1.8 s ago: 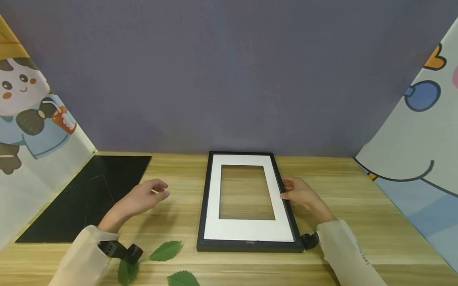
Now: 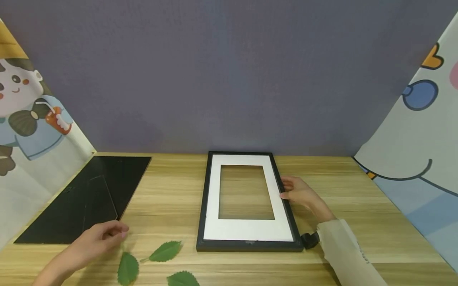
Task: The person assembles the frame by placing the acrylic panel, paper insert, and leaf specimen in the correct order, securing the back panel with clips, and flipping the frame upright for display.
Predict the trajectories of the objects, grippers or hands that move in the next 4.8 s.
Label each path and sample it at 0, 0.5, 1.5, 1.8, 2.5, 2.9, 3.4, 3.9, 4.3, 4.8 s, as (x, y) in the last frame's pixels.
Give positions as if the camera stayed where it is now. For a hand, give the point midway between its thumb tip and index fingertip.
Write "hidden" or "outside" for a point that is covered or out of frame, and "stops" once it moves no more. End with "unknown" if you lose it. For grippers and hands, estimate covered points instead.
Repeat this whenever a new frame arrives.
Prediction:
green leaf: (128, 269) (128, 269) (133, 272) (138, 265) (146, 249) (152, 235) (158, 223) (170, 212) (186, 205) (202, 203)
left hand: (127, 234) (123, 246) (127, 253) (128, 248) (134, 231) (138, 220) (145, 208) (158, 198) (173, 190) (190, 188)

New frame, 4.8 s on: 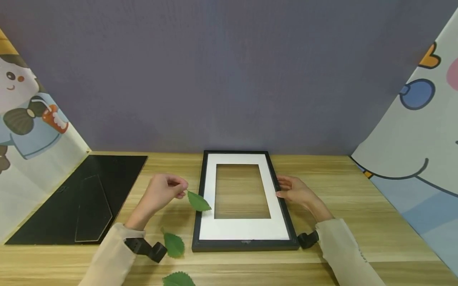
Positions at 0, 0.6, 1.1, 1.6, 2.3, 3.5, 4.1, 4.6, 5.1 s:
green leaf: (198, 202) (214, 199) (227, 200) (232, 205) (234, 207) (240, 206) stops
left hand: (187, 187) (204, 185) (217, 187) (222, 192) (222, 196) (219, 193) (203, 191) (184, 198) (172, 214)

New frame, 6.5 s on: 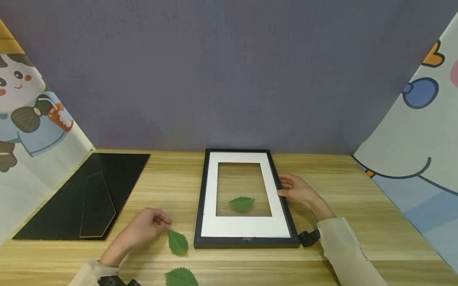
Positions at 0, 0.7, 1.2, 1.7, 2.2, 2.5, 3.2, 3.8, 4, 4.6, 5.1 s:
green leaf: (178, 242) (181, 232) (178, 224) (180, 209) (189, 202) (193, 198) (208, 188) (217, 177) (221, 175) (228, 170) (232, 169)
left hand: (170, 229) (165, 226) (164, 217) (165, 205) (172, 198) (177, 195) (194, 185) (204, 174) (209, 171) (217, 165) (222, 165)

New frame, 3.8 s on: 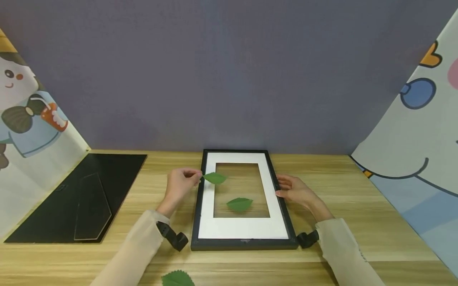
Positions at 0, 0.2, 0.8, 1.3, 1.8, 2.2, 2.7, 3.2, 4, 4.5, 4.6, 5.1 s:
green leaf: (215, 178) (219, 176) (226, 170) (229, 170) (231, 170) (235, 171) stops
left hand: (202, 175) (207, 172) (215, 166) (219, 165) (221, 167) (225, 173) (224, 173) (221, 172) (211, 171) (201, 173) (198, 175) (187, 186)

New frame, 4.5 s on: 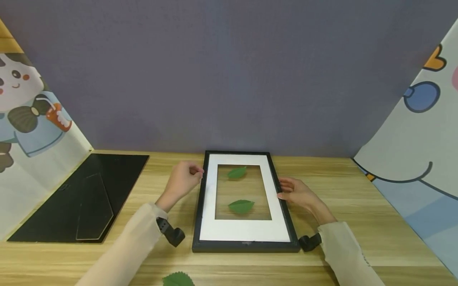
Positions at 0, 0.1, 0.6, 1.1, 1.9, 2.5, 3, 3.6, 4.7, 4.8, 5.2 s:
green leaf: (178, 280) (178, 280) (178, 280) (178, 280) (178, 280) (178, 280) (178, 280) (178, 278) (170, 228) (170, 224) (171, 220)
left hand: (203, 175) (200, 176) (188, 187) (182, 199) (184, 228) (183, 250) (180, 269) (177, 272) (165, 229) (165, 225) (165, 220)

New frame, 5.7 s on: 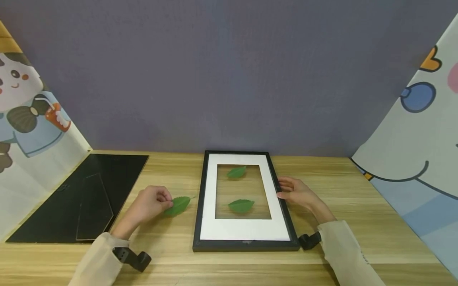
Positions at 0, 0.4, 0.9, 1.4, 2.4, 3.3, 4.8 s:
green leaf: (177, 206) (186, 198) (200, 189) (217, 184) (230, 187) (235, 190) (236, 191)
left hand: (172, 206) (181, 197) (195, 189) (212, 185) (226, 187) (228, 188) (195, 182)

